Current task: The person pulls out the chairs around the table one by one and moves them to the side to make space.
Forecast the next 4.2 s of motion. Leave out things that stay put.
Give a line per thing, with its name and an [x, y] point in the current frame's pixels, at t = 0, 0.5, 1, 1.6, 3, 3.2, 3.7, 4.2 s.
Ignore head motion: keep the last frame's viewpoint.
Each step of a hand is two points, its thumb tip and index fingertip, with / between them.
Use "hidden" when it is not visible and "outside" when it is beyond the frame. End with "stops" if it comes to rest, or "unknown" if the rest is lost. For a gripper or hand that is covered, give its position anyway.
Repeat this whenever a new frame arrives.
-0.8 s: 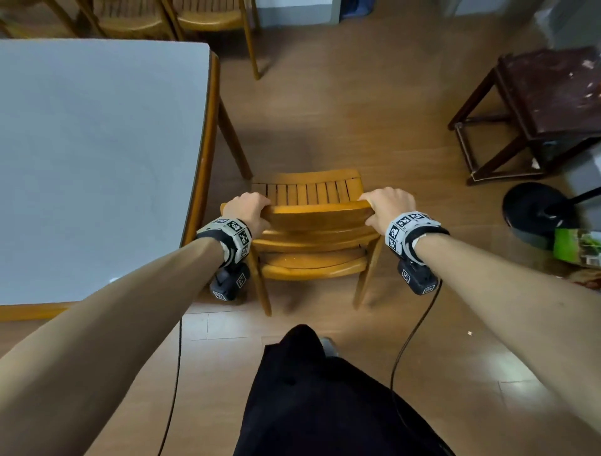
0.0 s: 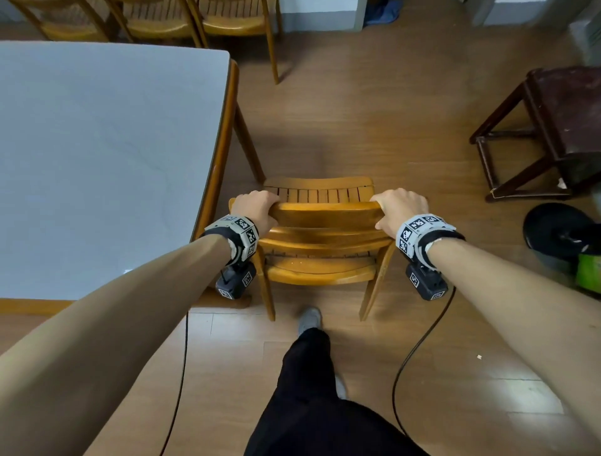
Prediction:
wooden slatted chair: [319, 228] [324, 257] [320, 204] [323, 99] outside outside outside outside
left hand: [273, 220]/[278, 215] [272, 279]/[277, 277] [278, 223]/[286, 222] [285, 114]/[293, 115] outside outside outside outside
right hand: [378, 221]/[375, 216] [381, 279]/[365, 267] [377, 223]/[362, 212] [366, 113]/[358, 110] outside outside outside outside

